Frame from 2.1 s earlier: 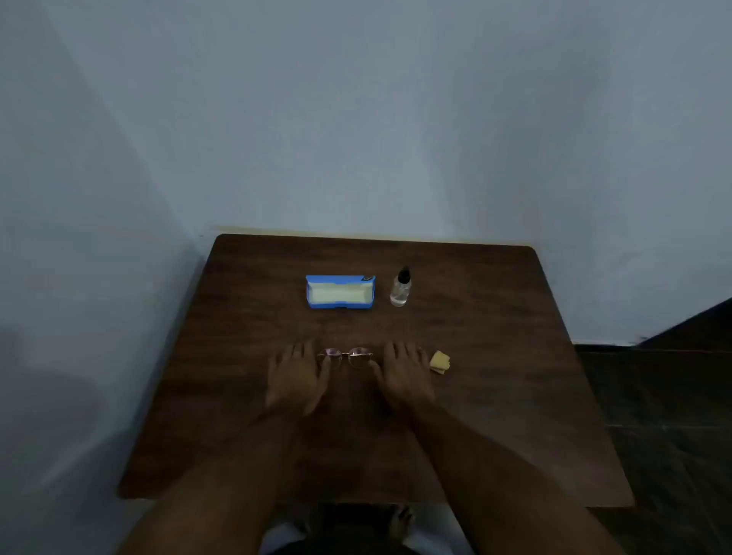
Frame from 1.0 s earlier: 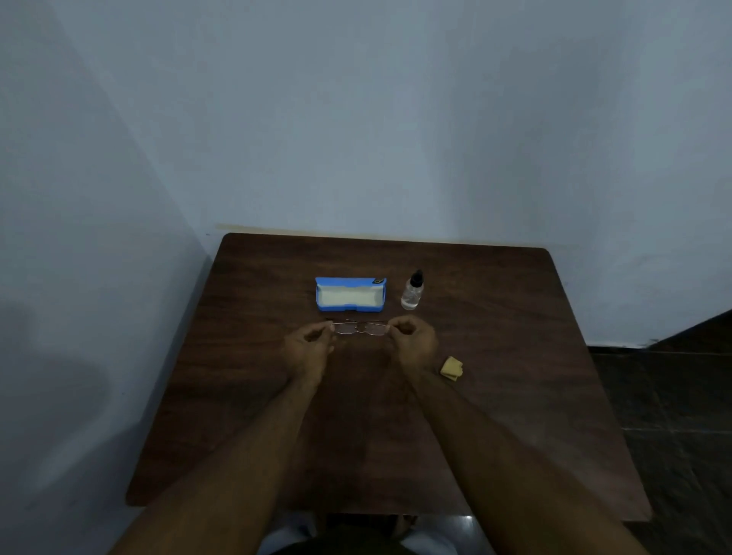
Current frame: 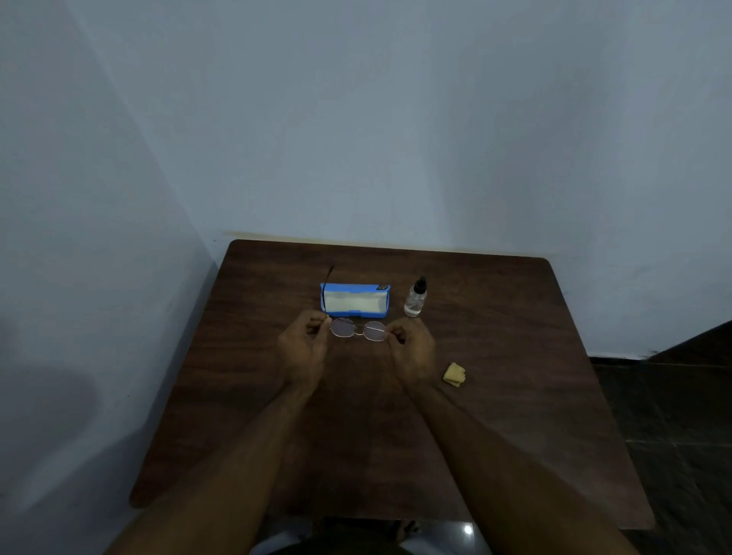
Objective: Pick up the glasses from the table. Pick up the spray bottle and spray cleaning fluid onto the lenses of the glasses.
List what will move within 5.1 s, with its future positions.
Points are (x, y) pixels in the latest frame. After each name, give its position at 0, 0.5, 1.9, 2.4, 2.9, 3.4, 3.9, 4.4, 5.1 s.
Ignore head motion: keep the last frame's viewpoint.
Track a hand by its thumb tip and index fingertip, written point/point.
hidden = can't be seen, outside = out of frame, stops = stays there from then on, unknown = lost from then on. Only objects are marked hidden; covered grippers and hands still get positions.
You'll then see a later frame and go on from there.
round metal-framed glasses: (359, 331) (357, 320) (384, 296) (377, 285) (370, 273) (351, 237) (352, 243) (327, 260) (322, 256)
clear spray bottle with black nozzle: (416, 298) (416, 298) (416, 298) (416, 298) (418, 294) (422, 271) (388, 291) (346, 287) (344, 292)
left hand: (326, 323)/(328, 319) (325, 318)/(323, 312) (331, 297)/(340, 281) (336, 289)/(344, 286) (331, 283)/(339, 275) (310, 250)/(317, 242) (308, 251)/(313, 244) (281, 269)/(290, 261) (275, 265)/(284, 256)
right hand: (390, 338)/(386, 335) (381, 319)/(382, 321) (427, 279)/(420, 282) (448, 299)/(445, 289) (408, 301)/(420, 284) (416, 264)/(420, 254) (383, 269)/(369, 266) (328, 285)/(341, 226) (337, 301)/(333, 249)

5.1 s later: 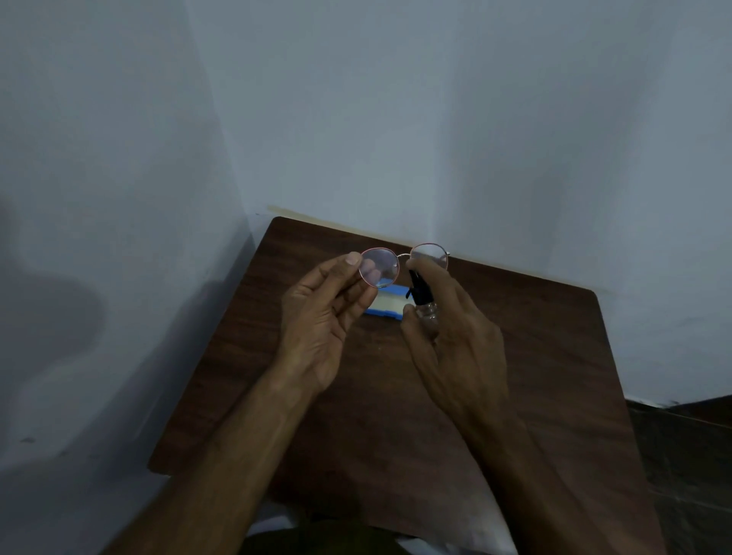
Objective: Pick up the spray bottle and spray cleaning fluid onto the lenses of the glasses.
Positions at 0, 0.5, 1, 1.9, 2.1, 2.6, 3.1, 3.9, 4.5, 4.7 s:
round metal-framed glasses: (404, 262) (412, 269) (408, 272) (412, 271) (409, 271) (405, 267) (408, 266) (413, 272) (407, 293) (413, 303)
clear spray bottle with black nozzle: (426, 307) (426, 314) (470, 318) (416, 324) (428, 313) (472, 311) (468, 321) (441, 315) (452, 376) (445, 388)
left hand: (354, 264)/(361, 255) (363, 268)/(370, 261) (358, 269)/(365, 261) (362, 265)/(369, 261) (358, 265)/(368, 260) (356, 261)/(365, 256) (360, 258)/(368, 253) (367, 265)/(375, 260) (365, 286)/(375, 283) (373, 296)/(382, 294)
right hand: (410, 312)/(421, 258) (410, 314)/(420, 260) (449, 313)/(467, 266) (401, 326)/(409, 275) (411, 309)/(426, 263) (453, 304)/(476, 264) (456, 314)/(476, 273) (421, 309)/(462, 263) (431, 365)/(455, 357) (426, 380)/(448, 372)

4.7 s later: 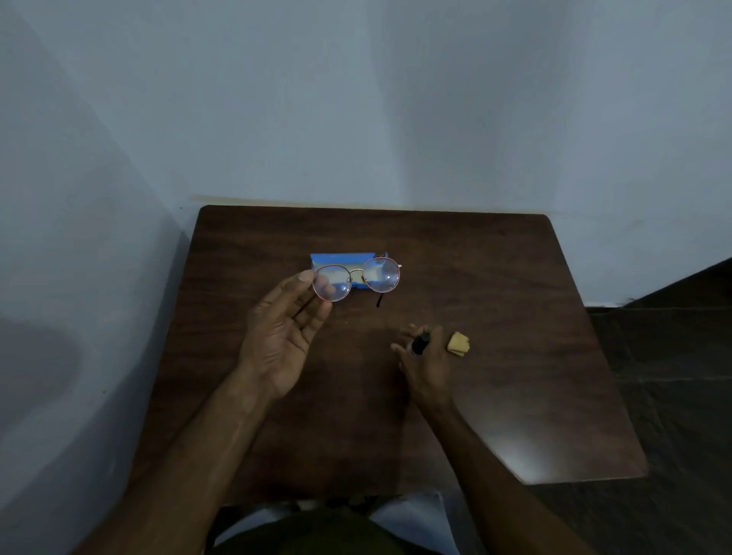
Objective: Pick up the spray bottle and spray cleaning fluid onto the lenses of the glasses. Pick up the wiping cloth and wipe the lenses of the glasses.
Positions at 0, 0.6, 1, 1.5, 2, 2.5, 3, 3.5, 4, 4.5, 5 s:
round metal-framed glasses: (357, 277) (377, 276) (377, 280) (360, 264) (342, 248) (351, 248) (350, 240) (328, 247) (324, 245) (327, 245) (319, 242)
clear spray bottle with black nozzle: (417, 347) (409, 365) stops
small yellow wiping cloth: (459, 344) (458, 343) (451, 338) (374, 252) (307, 249) (299, 256) (302, 240) (316, 235) (344, 232) (343, 234) (330, 232)
left hand: (312, 279)/(320, 276) (330, 278)/(339, 274) (331, 282)/(340, 277) (313, 267)/(322, 258) (292, 260)/(305, 252) (297, 257)/(312, 249) (297, 252)/(311, 244) (280, 247)/(291, 239) (267, 244)/(274, 237) (315, 250)/(295, 226) (318, 242)/(305, 236)
right hand: (395, 346)/(415, 334) (451, 349)/(457, 339) (451, 343)/(458, 340) (391, 260)/(394, 248) (324, 270)/(329, 246) (319, 280)/(322, 250) (327, 256)/(329, 231) (328, 270)/(332, 247) (352, 242)/(362, 222) (350, 245)/(354, 220) (340, 246)/(341, 215)

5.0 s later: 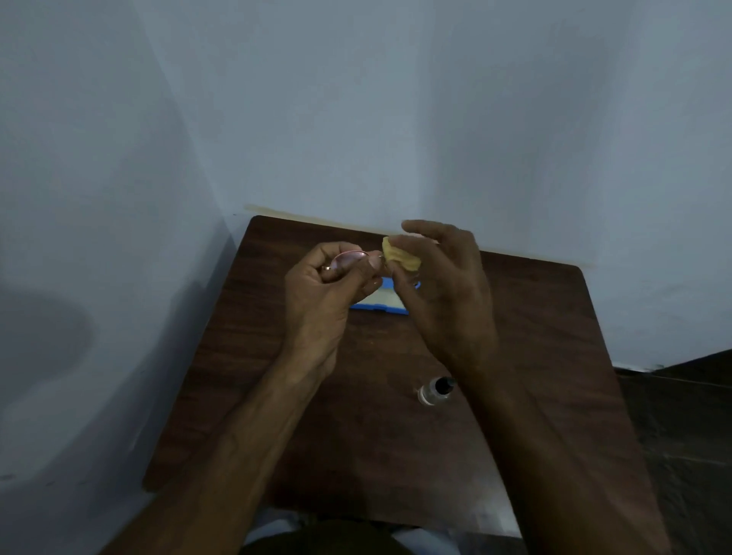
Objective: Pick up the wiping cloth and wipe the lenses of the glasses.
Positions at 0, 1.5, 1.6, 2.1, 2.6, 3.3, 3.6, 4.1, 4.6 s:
round metal-framed glasses: (376, 261) (360, 267) (358, 267) (358, 266) (372, 276) (378, 274) (384, 274) (402, 258) (407, 259)
small yellow wiping cloth: (400, 254) (375, 276) (395, 265) (374, 252) (398, 249) (412, 251) (396, 263) hidden hidden
left hand: (375, 261)/(365, 254) (357, 268)/(350, 258) (356, 267)/(352, 258) (354, 264)/(351, 256) (368, 275)/(369, 269) (333, 257)/(360, 260) (338, 263)/(378, 262) (361, 274)/(392, 256) (363, 274)/(393, 257)
right hand: (396, 268)/(400, 240) (375, 293)/(379, 268) (398, 277)/(404, 259) (380, 268)/(382, 252) (402, 265)/(406, 247) (415, 272)/(421, 250) (400, 276)/(400, 266) (384, 278)/(380, 264) (405, 269)/(408, 252)

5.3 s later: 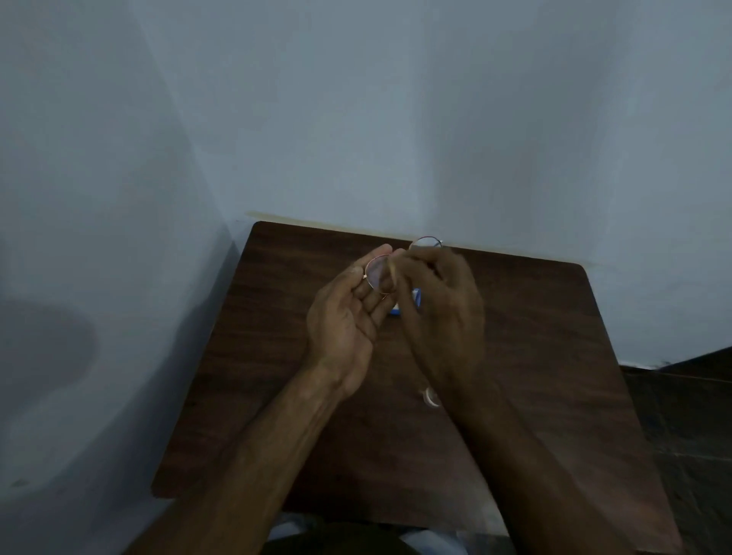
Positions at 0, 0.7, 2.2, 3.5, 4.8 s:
round metal-framed glasses: (403, 263) (400, 266) (396, 234) stops
small yellow wiping cloth: hidden hidden hidden (412, 261) (419, 278)
left hand: (354, 272)/(381, 254) (348, 267)/(380, 257) (354, 259)/(368, 235) (368, 261)/(377, 229) (365, 271)/(377, 227)
right hand: (401, 283)/(404, 262) (404, 275)/(404, 256) (404, 279)/(402, 271) (407, 256)/(411, 248) (408, 275)/(405, 267)

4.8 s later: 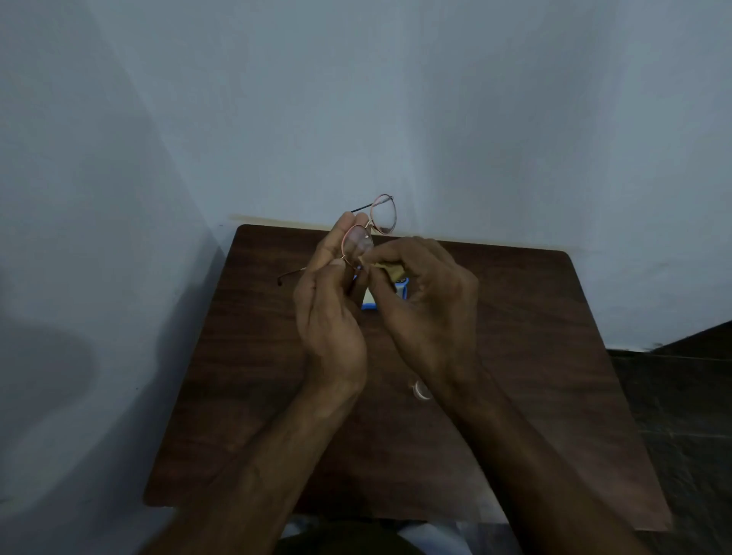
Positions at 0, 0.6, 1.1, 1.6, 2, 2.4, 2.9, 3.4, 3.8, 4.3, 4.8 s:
round metal-framed glasses: (369, 229) (365, 231) (371, 226) (385, 237) (370, 249) (350, 239) (362, 243) (362, 246) (368, 247) (363, 243) (359, 247)
small yellow wiping cloth: (389, 271) (387, 274) (394, 248) (403, 243) (420, 245) (407, 248) (414, 239) (399, 251) (411, 241) (401, 260) (409, 234)
left hand: (335, 267)/(346, 223) (326, 271)/(337, 230) (333, 258)/(343, 219) (340, 265)/(355, 232) (338, 254)/(349, 236) (359, 229)/(325, 212) (360, 234)/(343, 233) (363, 243)/(347, 242) (366, 242)/(352, 238) (359, 239)/(347, 235) (356, 245)/(344, 240)
right hand: (377, 269)/(373, 261) (377, 271)/(374, 268) (390, 243)/(391, 241) (408, 238)/(404, 238) (424, 233)/(428, 224) (407, 234)/(413, 223) (415, 230)/(410, 223) (391, 250)/(398, 208) (399, 235)/(415, 186) (388, 265)/(402, 206) (396, 234)/(421, 174)

